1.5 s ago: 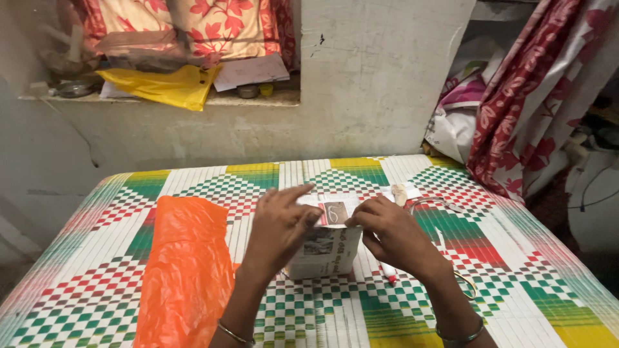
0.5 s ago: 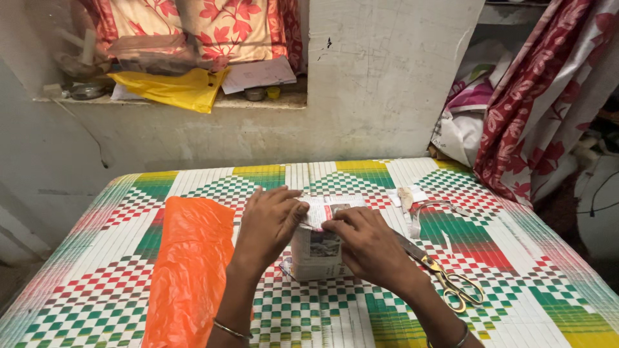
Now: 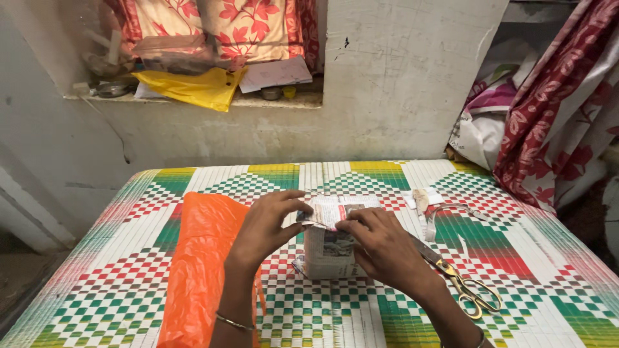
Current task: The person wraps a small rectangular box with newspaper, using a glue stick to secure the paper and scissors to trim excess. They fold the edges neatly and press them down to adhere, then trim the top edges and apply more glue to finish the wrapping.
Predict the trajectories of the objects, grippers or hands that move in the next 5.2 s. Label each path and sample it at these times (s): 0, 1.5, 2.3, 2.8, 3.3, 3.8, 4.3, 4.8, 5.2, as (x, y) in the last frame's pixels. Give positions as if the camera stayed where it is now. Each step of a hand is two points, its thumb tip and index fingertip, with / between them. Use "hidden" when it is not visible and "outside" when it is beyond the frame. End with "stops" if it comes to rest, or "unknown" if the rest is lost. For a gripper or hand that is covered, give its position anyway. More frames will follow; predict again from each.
newspaper-wrapped box: (334, 239) (345, 230) (338, 218) (336, 223) (333, 221) (343, 233) (351, 272) (370, 296) (355, 295)
left hand: (304, 227)/(308, 208) (331, 221)/(326, 179) (317, 195)/(325, 178) (331, 254)/(282, 184) (336, 261)/(286, 202) (327, 265)/(326, 199) (331, 267)/(329, 233) (379, 288)/(366, 242) (417, 323)/(424, 296)
right hand: (359, 248)/(342, 225) (382, 245)/(375, 190) (365, 239)/(357, 202) (377, 235)/(379, 187) (373, 246)/(374, 193) (418, 232)/(420, 180) (413, 248)/(404, 207) (421, 248)/(414, 214) (429, 251)/(425, 211)

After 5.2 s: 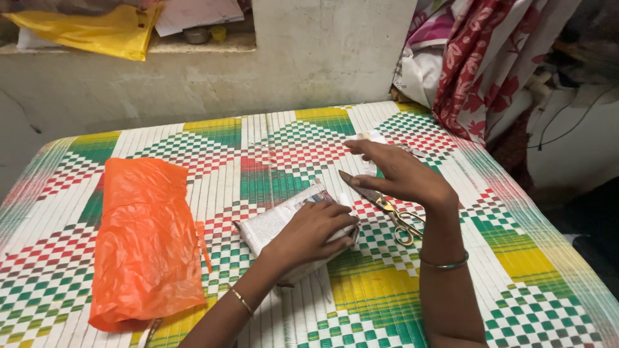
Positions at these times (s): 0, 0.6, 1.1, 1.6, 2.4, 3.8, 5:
newspaper-wrapped box: (293, 235) (286, 221) (283, 220) (284, 222) stops
white glue tube with red tip: (344, 201) (347, 198) (372, 184) (357, 224) (344, 232) (341, 232) (344, 241)
left hand: (349, 249)/(356, 224) (335, 217)/(350, 198) (337, 208)/(345, 199) stops
right hand: (352, 181)/(347, 143) (352, 199)/(346, 171) (368, 188)/(372, 166) (359, 236)/(363, 220) (347, 243)/(350, 236) (344, 243)/(348, 238) (342, 252)/(350, 242)

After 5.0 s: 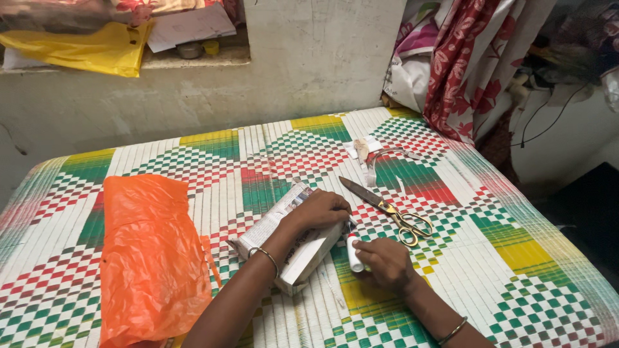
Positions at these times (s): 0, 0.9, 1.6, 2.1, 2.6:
white glue tube with red tip: (355, 252) (373, 239) (381, 224) (375, 238) (362, 244)
left hand: (345, 217)/(349, 213) (345, 215)/(340, 224) (342, 232)/(348, 214) (347, 231)/(356, 202) (341, 235)/(336, 204)
right hand: (352, 263)/(361, 253) (369, 246)/(386, 235) (378, 230)/(392, 215) (370, 232)/(376, 215) (348, 232)/(340, 213)

